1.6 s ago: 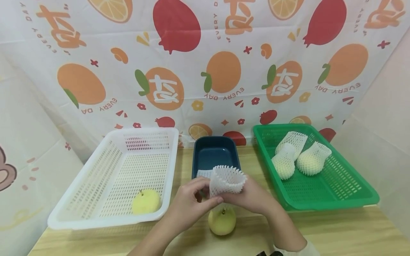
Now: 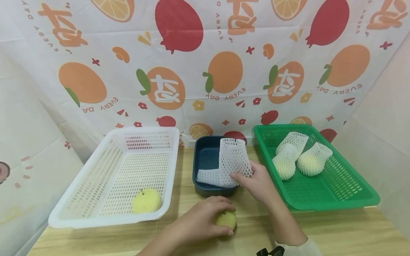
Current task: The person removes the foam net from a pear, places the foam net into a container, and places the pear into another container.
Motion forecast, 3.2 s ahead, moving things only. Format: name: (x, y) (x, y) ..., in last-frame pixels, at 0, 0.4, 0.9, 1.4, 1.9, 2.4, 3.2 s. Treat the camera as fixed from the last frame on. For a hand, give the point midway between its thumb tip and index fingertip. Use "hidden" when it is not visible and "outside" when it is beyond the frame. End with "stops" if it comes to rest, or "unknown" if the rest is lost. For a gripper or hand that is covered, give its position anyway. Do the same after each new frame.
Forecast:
white foam net sleeve: (234, 161) (231, 162) (223, 157) (216, 148) (213, 159) (214, 159) (210, 165)
right hand: (222, 169) (221, 171) (217, 165) (214, 154) (211, 156) (212, 147) (202, 171)

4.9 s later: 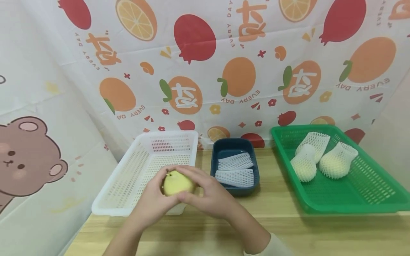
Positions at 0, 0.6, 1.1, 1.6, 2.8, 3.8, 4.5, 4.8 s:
yellow pear: (177, 185) (133, 185) (147, 198) (148, 197) (151, 199) stops
left hand: (174, 182) (130, 181) (141, 195) (145, 192) (165, 178) (288, 205) (281, 211) (274, 216)
right hand: (164, 182) (142, 203) (144, 208) (145, 206) (290, 147) (286, 164) (288, 164) (293, 158)

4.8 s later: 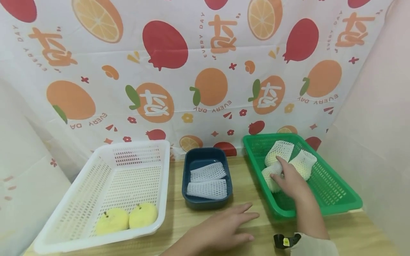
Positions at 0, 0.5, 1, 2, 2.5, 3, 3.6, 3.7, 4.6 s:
yellow pear: (272, 180) (274, 183) (282, 179) (230, 226) (227, 235) (226, 237) (225, 235) stops
white foam net sleeve: (274, 174) (276, 179) (284, 175) (229, 213) (227, 221) (226, 226) (225, 226) stops
left hand: (248, 228) (238, 229) (234, 225) (230, 212) (224, 226) (220, 226) (218, 221) stops
right hand: (264, 166) (269, 177) (281, 169) (223, 209) (217, 220) (213, 218) (215, 213) stops

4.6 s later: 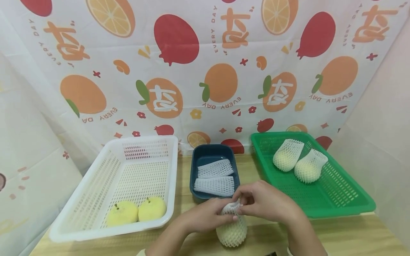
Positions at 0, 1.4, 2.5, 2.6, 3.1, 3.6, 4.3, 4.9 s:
white foam net sleeve: (232, 221) (231, 216) (230, 213) (230, 213) (230, 210) (231, 207) (232, 204) (232, 200)
left hand: (229, 217) (228, 208) (226, 206) (227, 205) (224, 211) (226, 206) (226, 202) (223, 196)
right hand: (224, 211) (223, 207) (229, 216) (230, 216) (230, 214) (227, 213) (224, 210) (218, 204)

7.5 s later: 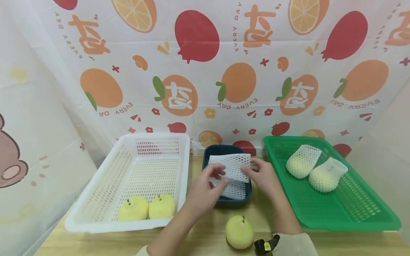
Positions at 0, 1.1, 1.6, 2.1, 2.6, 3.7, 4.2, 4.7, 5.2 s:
yellow pear: (240, 233) (240, 233) (240, 233) (240, 233) (240, 230) (233, 204) (221, 197) (191, 182) (127, 174)
white foam net sleeve: (231, 167) (225, 172) (226, 170) (221, 177) (222, 178) (222, 172) (230, 173) stops
left hand: (216, 174) (223, 192) (223, 192) (239, 205) (238, 224) (227, 190) (215, 177) (188, 171) (121, 164)
right hand: (232, 165) (228, 163) (224, 166) (221, 182) (221, 183) (219, 175) (206, 183) (174, 181) (145, 198)

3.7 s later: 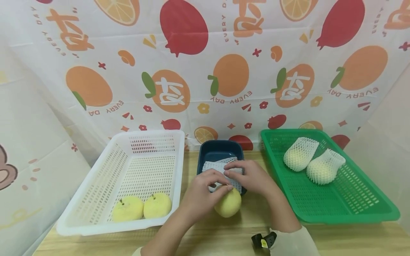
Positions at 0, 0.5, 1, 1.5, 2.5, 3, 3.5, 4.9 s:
yellow pear: (228, 202) (215, 195) (184, 181) (117, 175) (117, 199) (110, 199) stops
left hand: (221, 188) (207, 175) (179, 170) (110, 165) (108, 179) (163, 184) (279, 215) (296, 216)
right hand: (213, 172) (199, 182) (166, 181) (136, 199) (137, 207) (175, 187) (282, 145) (321, 157)

